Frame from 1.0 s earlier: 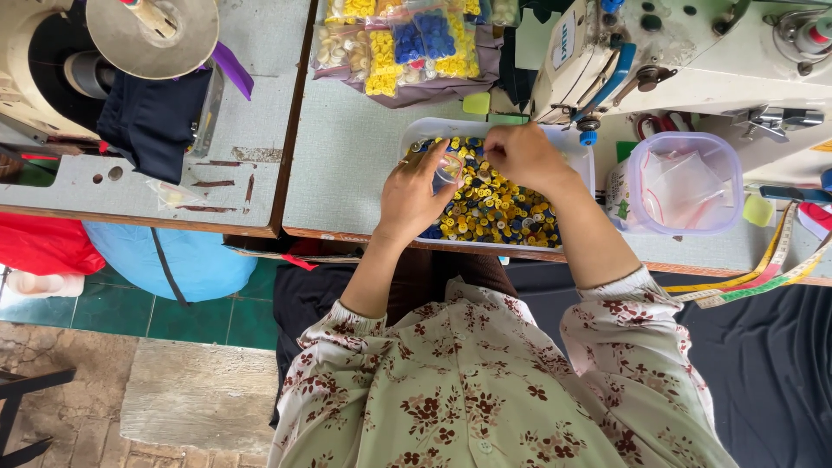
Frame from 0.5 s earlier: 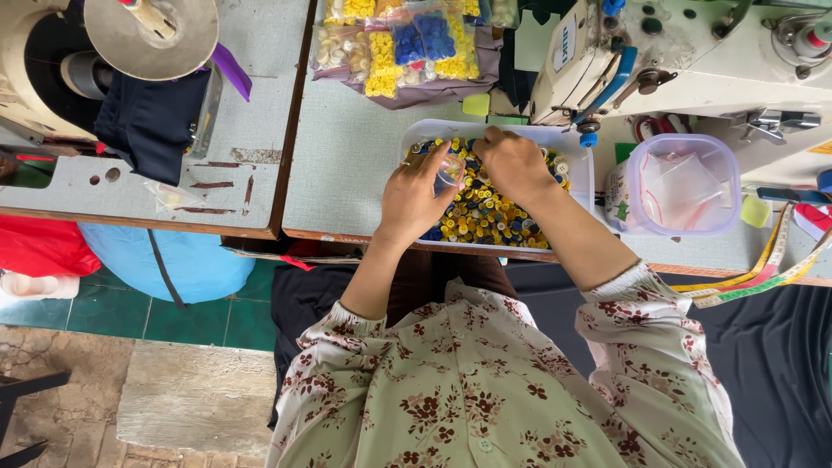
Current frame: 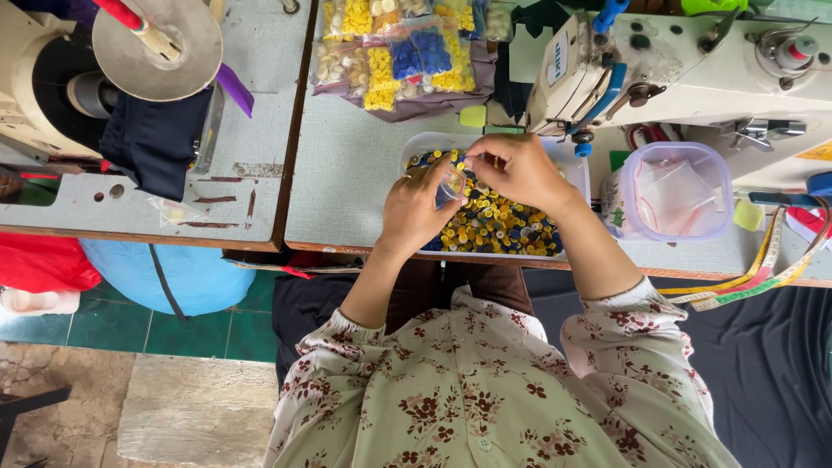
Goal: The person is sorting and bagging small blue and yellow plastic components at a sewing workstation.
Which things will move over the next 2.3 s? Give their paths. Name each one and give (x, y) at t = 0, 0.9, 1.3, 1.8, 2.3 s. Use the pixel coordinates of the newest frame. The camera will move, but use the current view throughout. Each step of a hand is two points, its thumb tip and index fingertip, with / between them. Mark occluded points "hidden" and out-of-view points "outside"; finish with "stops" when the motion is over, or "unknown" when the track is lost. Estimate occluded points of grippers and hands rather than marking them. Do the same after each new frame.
small clear plastic bag with blue buttons: (452, 185) (438, 181) (439, 180) (413, 180) (442, 202)
left hand: (457, 199)/(450, 157) (454, 189)/(437, 152) (457, 188)/(438, 149) (432, 183)/(405, 150) (452, 210)/(439, 166)
right hand: (474, 159)/(465, 159) (484, 168)/(480, 168) (458, 159)/(439, 161) (450, 169)/(442, 170) (492, 177)/(476, 169)

